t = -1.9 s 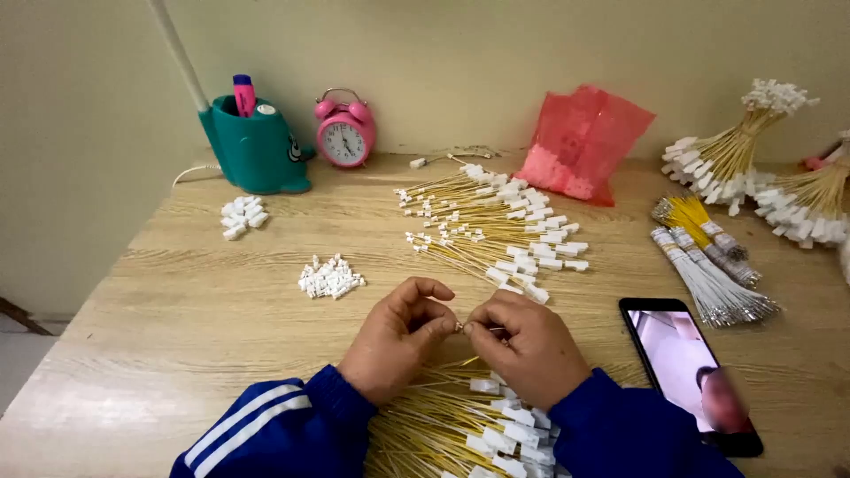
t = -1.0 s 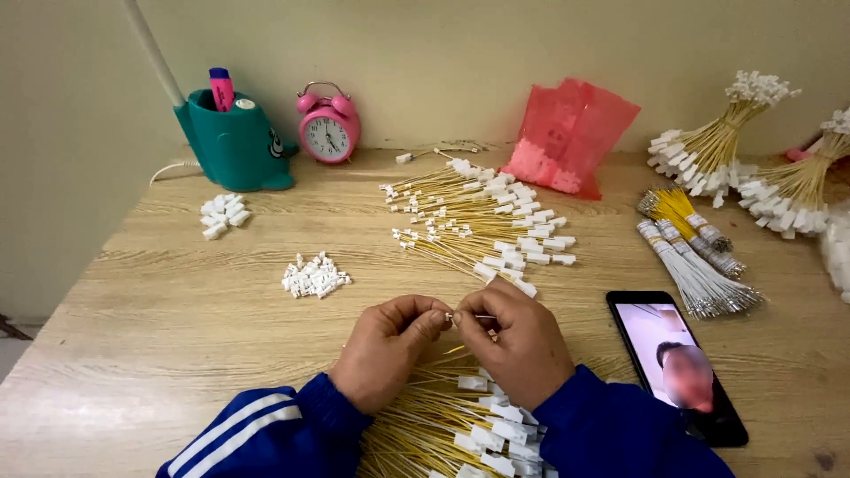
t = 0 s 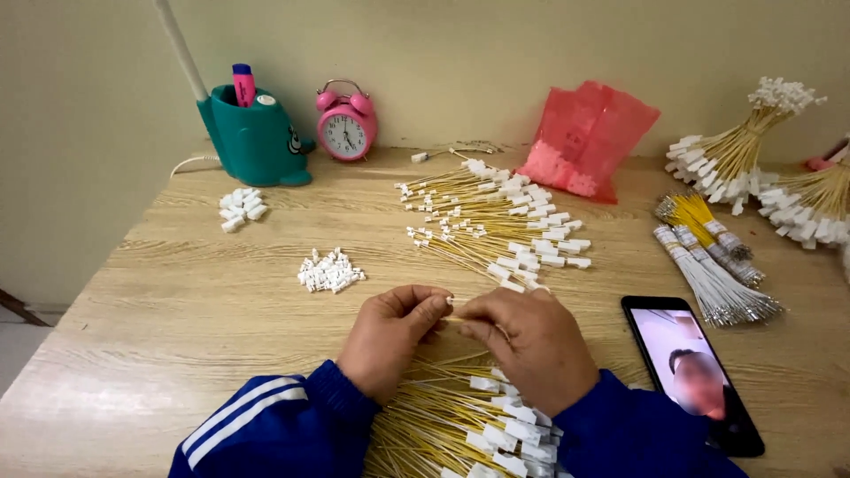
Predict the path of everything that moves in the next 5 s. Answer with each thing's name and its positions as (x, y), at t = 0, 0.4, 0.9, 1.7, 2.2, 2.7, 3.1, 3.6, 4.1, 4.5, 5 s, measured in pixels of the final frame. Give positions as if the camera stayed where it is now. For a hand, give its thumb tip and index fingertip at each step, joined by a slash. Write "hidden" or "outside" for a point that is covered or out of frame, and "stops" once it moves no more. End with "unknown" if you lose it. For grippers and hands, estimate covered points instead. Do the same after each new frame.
yellow and white wire with white plug: (461, 311) (467, 303) (468, 304) (470, 309) (469, 309) (465, 308) (465, 307) (468, 291) (461, 274) (458, 294) (457, 300)
small white connector: (449, 300) (453, 305) (454, 306) (458, 310) (456, 310) (454, 309) (453, 309) (433, 292) hidden hidden hidden
left hand: (444, 302)/(448, 302) (448, 306)/(453, 309) (449, 306)/(454, 309) (453, 310)/(459, 312) (451, 310)/(458, 314) (450, 309)/(455, 316) (451, 309)/(456, 311) (428, 293)/(434, 296) (403, 273)/(401, 273) (394, 280)/(404, 273) (402, 289)/(403, 281)
right hand: (461, 324)/(459, 319) (478, 305)/(475, 314) (478, 306)/(479, 316) (477, 308)/(483, 318) (474, 311)/(478, 319) (473, 311)/(474, 320) (470, 311)/(474, 320) (481, 307)/(491, 271) (509, 291)/(502, 290) (505, 309)/(499, 310) (504, 315)/(499, 313)

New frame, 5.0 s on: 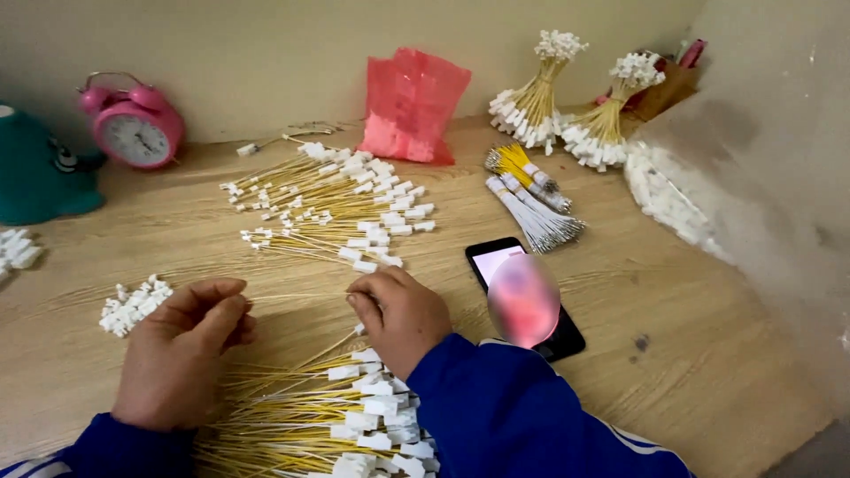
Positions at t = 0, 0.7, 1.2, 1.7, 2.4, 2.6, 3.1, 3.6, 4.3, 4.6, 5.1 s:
yellow and white wire with white plug: (305, 295) (309, 295) (320, 293) (321, 288) (321, 285) (317, 283) (325, 278) (312, 284) hidden hidden hidden
yellow and white wire with white plug: (316, 356) (316, 356) (316, 356) (316, 356) (316, 356) (316, 356) (316, 356) (312, 353) (312, 294) (304, 308) (307, 311)
left hand: (241, 300)/(241, 291) (248, 300)/(237, 287) (251, 295)/(244, 284) (253, 297)/(245, 284) (243, 292)/(226, 277) (247, 295)/(227, 279) (243, 309)/(245, 287) (247, 313)/(259, 300) (256, 321)/(232, 286) (262, 318)/(266, 307) (271, 323)/(270, 321)
right hand: (355, 297)/(353, 295) (371, 297)/(362, 292) (381, 287)/(374, 286) (392, 271)/(379, 273) (382, 282)/(381, 265) (380, 283)/(378, 269) (377, 255)/(373, 243) (356, 330)/(355, 321) (367, 279)/(368, 278) (375, 294)/(373, 297) (363, 294)/(359, 286)

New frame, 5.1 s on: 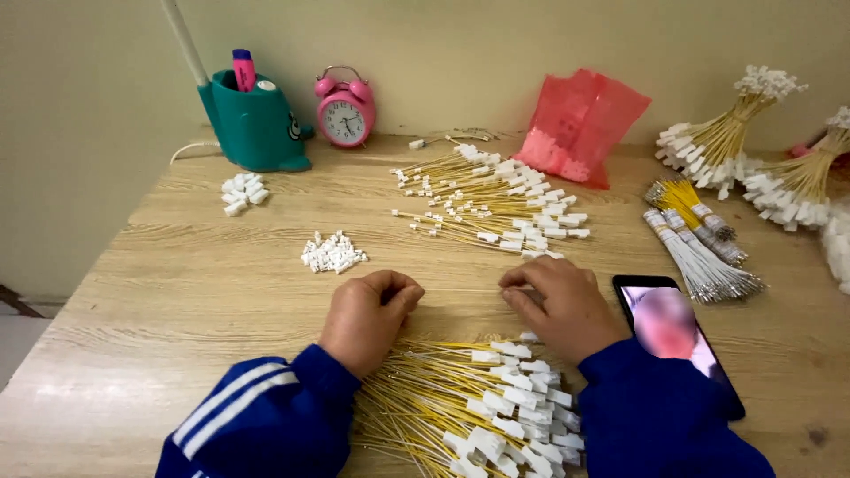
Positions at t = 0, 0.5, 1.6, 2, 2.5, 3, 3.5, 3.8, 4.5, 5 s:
yellow and white wire with white plug: (465, 291) (447, 290) (482, 293) (475, 294) (454, 291) (457, 290) (477, 292) (476, 294) (459, 293) (462, 293)
left hand: (418, 294)/(417, 293) (442, 294)/(438, 299) (360, 261)/(361, 259) (423, 288)/(430, 270) (434, 294)/(438, 296) (431, 286)/(436, 273) (432, 287)/(432, 273) (436, 291)/(436, 276) (435, 293)/(439, 286) (438, 293)/(436, 279)
right hand: (508, 291)/(503, 283) (453, 296)/(446, 295) (458, 294)/(455, 290) (461, 295)/(455, 289) (458, 291)/(456, 293) (462, 293)/(461, 298) (466, 292)/(464, 292) (464, 294)/(462, 294) stops

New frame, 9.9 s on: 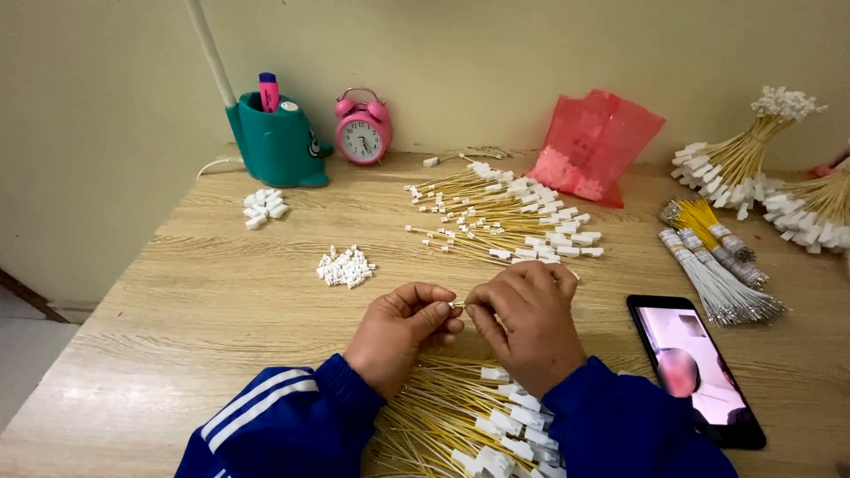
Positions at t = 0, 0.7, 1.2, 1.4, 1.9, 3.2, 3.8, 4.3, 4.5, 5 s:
yellow and white wire with white plug: (466, 304) (469, 292) (463, 285) (466, 287) (467, 289) (486, 266) stops
yellow and white wire with white plug: hidden hidden hidden (488, 357) (488, 357) (482, 358) (481, 285) (483, 288) (483, 290) (476, 301)
small white connector: (452, 305) (439, 294) (411, 282) hidden hidden (434, 257) stops
left hand: (448, 307)/(447, 300) (434, 298)/(435, 292) (410, 284)/(414, 273) (414, 283)/(412, 276) (411, 289)/(408, 271) (385, 280)/(385, 279) (388, 277)/(391, 267) (408, 272)/(423, 277) (421, 277)/(422, 289) (436, 296)/(436, 300)
right hand: (470, 305)/(475, 312) (471, 304)/(473, 292) (506, 291)/(500, 281) (508, 294)/(510, 278) (523, 288)/(519, 294) (543, 357)/(534, 346) (551, 307)/(549, 295) (544, 300)/(539, 290) (545, 299)/(542, 292) (487, 302)/(483, 289)

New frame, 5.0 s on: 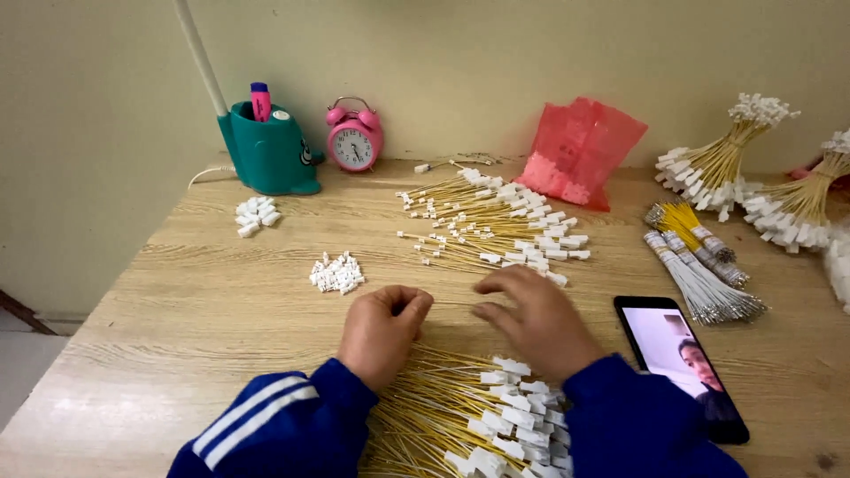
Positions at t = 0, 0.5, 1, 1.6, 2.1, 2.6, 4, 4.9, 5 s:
yellow and white wire with white plug: (467, 304) (450, 306) (454, 305) (451, 306) (455, 308) (453, 308) (445, 310) (451, 296) (450, 296)
left hand: (428, 300)/(429, 304) (438, 309)/(440, 309) (438, 316)/(442, 324) (428, 301)/(429, 294) (431, 304)/(436, 301) (432, 308)/(434, 305) (422, 294)/(421, 303) (428, 303)/(423, 288) (428, 302)/(424, 288)
right hand: (479, 304)/(475, 292) (455, 307)/(450, 312) (459, 300)/(456, 311) (454, 310)/(453, 313) (457, 307)/(452, 311) (456, 306)/(455, 318) (457, 310)/(452, 317) (461, 298)/(463, 307) (460, 297)/(462, 306)

